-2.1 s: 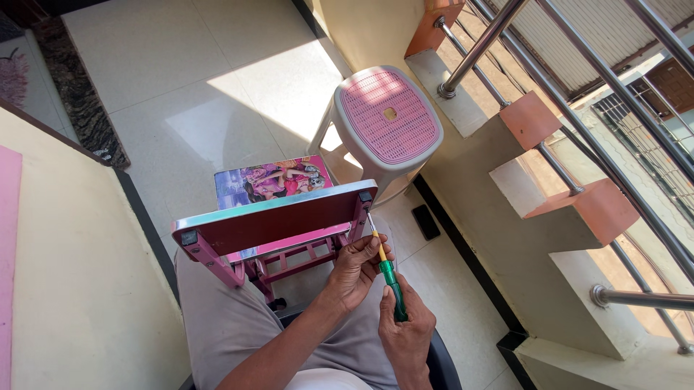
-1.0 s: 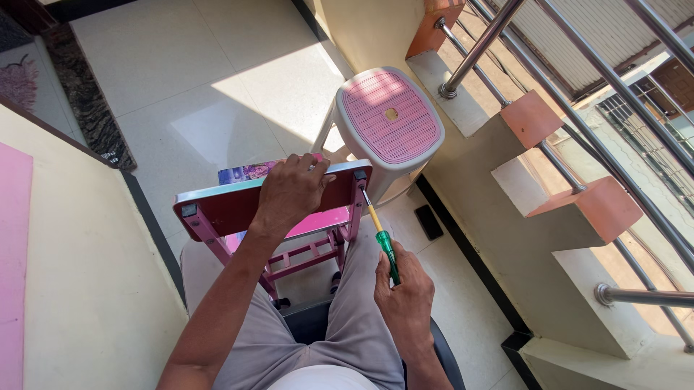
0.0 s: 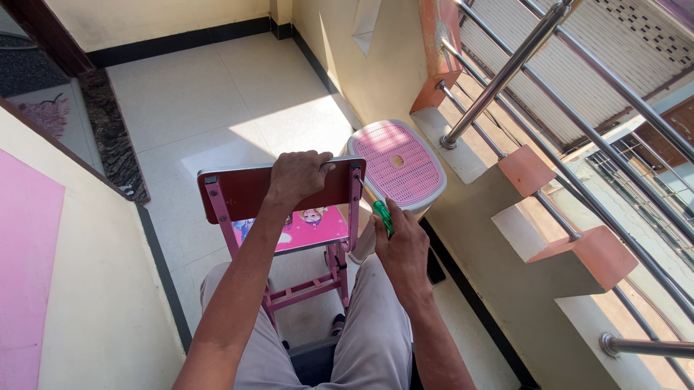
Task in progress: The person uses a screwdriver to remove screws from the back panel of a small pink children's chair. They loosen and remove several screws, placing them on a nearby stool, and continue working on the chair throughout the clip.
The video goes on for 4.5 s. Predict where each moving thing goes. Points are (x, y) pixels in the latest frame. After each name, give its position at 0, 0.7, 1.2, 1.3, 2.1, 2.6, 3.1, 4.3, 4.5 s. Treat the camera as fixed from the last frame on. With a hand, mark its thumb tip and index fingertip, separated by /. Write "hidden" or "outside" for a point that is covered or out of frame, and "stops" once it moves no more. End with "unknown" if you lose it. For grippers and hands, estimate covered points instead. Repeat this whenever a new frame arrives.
left hand: (333, 168)/(326, 165) (333, 168)/(325, 164) (349, 168)/(351, 153) (351, 170)/(353, 157) (351, 178)/(353, 156) stops
right hand: (374, 218)/(388, 199) (375, 210)/(378, 198) (382, 208)/(394, 192) (381, 213)/(390, 201) (375, 208)/(384, 201) (379, 215)/(378, 203) (366, 216)/(381, 215) (374, 210)/(389, 206) (374, 212)/(383, 210)

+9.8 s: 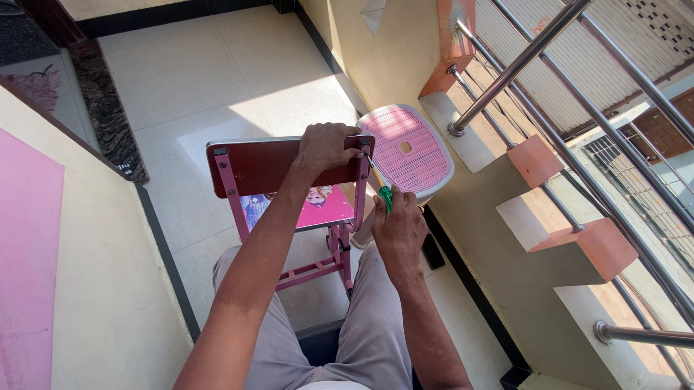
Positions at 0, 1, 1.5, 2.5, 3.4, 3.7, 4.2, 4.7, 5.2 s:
green-handled screwdriver: (384, 191) (384, 187) (387, 186) (387, 188) (406, 171) (400, 168) stops
right hand: (377, 199)/(394, 189) (379, 199)/(389, 196) (386, 201)/(394, 187) (391, 200)/(392, 185) (409, 177)/(414, 171) (400, 176)/(408, 168) (387, 156)/(396, 148) (361, 157)/(368, 150) (363, 157)/(364, 149)

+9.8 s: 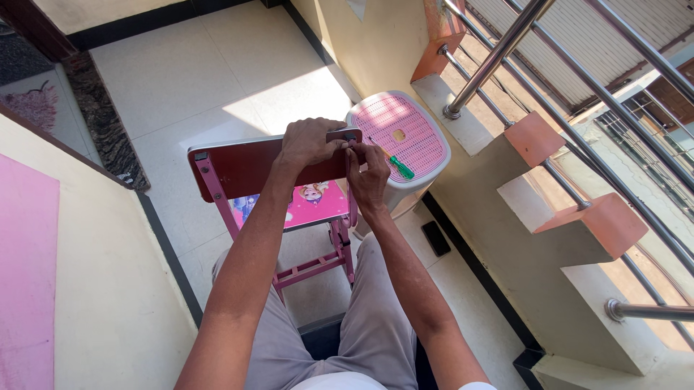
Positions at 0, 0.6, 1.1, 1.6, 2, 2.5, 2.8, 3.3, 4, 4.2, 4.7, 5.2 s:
small pink children's chair: (301, 207) (301, 207) (301, 206) (300, 206) (301, 203) (298, 204) (302, 201) (311, 196) (341, 206) (319, 205) (304, 206) (302, 208)
dark metal screw: hidden hidden hidden hidden (353, 148) (386, 144) (426, 156) (419, 153) (413, 142) stops
black smartphone: (436, 238) (436, 238) (436, 238) (436, 238) (436, 238) (436, 238) (436, 238) (436, 238) (436, 238) (436, 238) (439, 206) (425, 224)
left hand: (346, 149)/(342, 132) (345, 148)/(344, 133) (346, 148)/(343, 132) (345, 148)/(343, 131) (346, 147)/(344, 130) (344, 149)/(339, 131) (345, 150)/(343, 131) (344, 152)/(339, 133) (338, 172)/(335, 153) (317, 179)/(311, 173) (303, 195)/(294, 190) (292, 210)/(283, 205)
right hand: (349, 151)/(354, 147) (345, 153)/(354, 147) (350, 153)/(354, 143) (348, 151)/(353, 145) (355, 156)/(358, 150) (394, 148)/(395, 143) (428, 157)/(429, 157) (413, 157)/(419, 155) (462, 249)/(467, 249) (429, 262)/(446, 254) (431, 222)/(447, 212) (417, 235)/(436, 226)

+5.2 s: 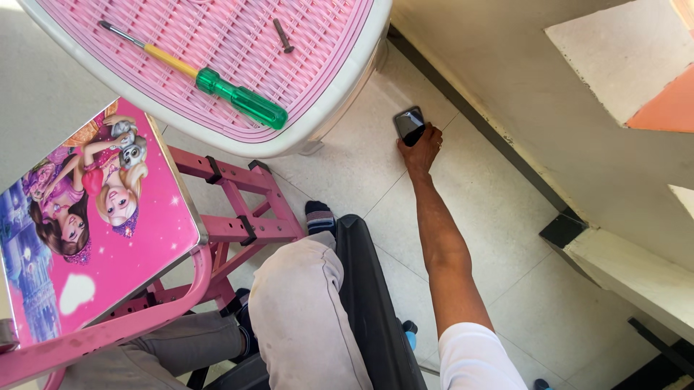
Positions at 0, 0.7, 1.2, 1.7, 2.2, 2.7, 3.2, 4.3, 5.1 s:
small pink children's chair: (108, 233) (110, 215) (39, 275) outside outside outside outside outside outside
green-handled screwdriver: (201, 77) (201, 77) (201, 77) (201, 77) (344, 148) (356, 157) (273, 189) (250, 293) (252, 283)
black smartphone: (410, 126) (414, 116) (392, 344) stops
left hand: (58, 271)/(49, 250) (61, 278)/(50, 256) outside outside outside outside/(68, 323) outside outside outside
right hand: (398, 140)/(429, 120) (403, 141)/(433, 126) (405, 171)/(431, 148) (392, 247)/(399, 232) (331, 202)/(346, 193) (349, 195)/(362, 194) (248, 262)/(252, 259) outside/(202, 381) outside/(198, 372)

